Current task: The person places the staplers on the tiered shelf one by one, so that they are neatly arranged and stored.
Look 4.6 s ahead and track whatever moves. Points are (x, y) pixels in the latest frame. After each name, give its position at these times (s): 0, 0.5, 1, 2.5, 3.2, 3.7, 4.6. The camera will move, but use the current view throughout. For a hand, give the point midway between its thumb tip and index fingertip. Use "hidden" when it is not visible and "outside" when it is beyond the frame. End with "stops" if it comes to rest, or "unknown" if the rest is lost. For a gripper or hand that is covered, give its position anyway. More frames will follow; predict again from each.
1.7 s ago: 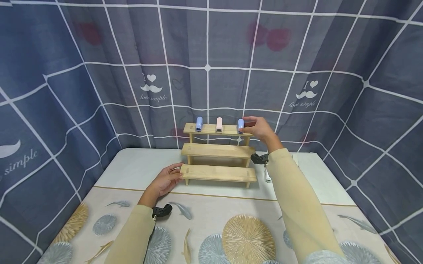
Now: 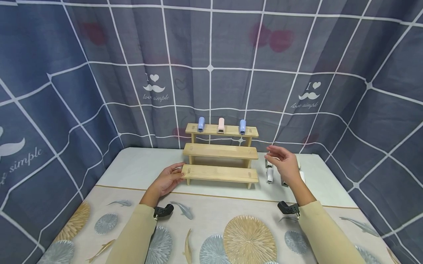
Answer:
right hand: (267, 151) (279, 162) (294, 171) (301, 178) (300, 178) (299, 178) (297, 178)

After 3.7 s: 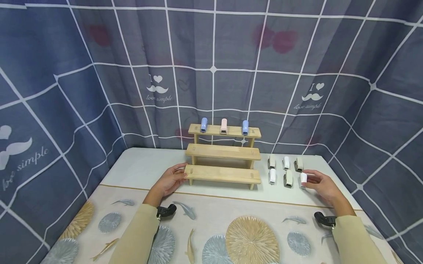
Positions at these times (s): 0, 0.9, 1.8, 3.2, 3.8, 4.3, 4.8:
white mini stapler: (303, 179) (300, 180) (282, 178) (234, 165) (215, 154) (204, 146) (202, 146)
right hand: (302, 180) (299, 180) (281, 178) (233, 165) (212, 155) (202, 147) (199, 146)

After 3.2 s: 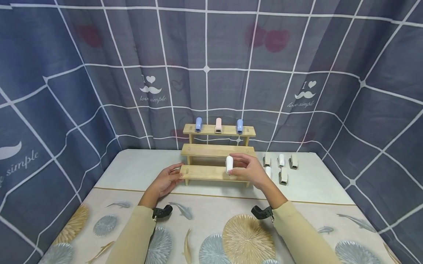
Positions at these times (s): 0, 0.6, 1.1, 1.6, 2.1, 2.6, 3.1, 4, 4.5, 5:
white mini stapler: (229, 164) (210, 154) (199, 146) stops
right hand: (228, 165) (207, 155) (197, 147) (194, 146) (194, 146) (199, 145) (211, 149) (247, 158) (273, 164) (284, 170)

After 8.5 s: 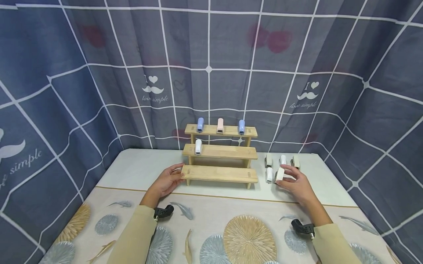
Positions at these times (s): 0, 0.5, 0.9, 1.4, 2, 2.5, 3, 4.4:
cream mini stapler: (280, 175) (269, 175) (259, 173) (247, 169) (232, 157) (223, 149) (220, 146) (220, 147)
right hand: (279, 175) (268, 175) (257, 173) (246, 169) (230, 157) (221, 149) (218, 146) (223, 148)

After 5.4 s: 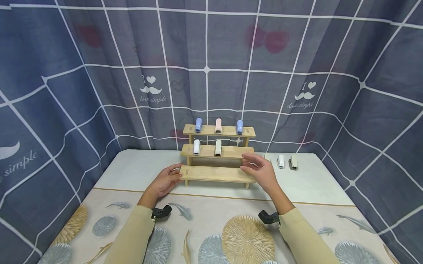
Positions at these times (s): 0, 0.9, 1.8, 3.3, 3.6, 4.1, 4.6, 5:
right hand: (241, 162) (265, 172) (268, 172) (266, 174) stops

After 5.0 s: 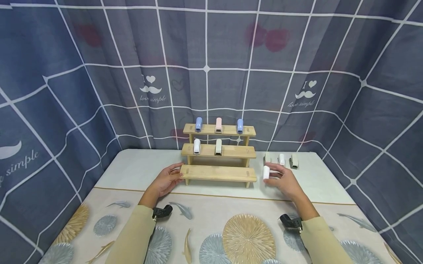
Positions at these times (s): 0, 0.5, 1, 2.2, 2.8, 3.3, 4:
white mini stapler: (266, 173) (263, 170) (257, 164) (244, 153) (240, 149) stops
right hand: (265, 173) (261, 170) (255, 164) (243, 153) (239, 150) stops

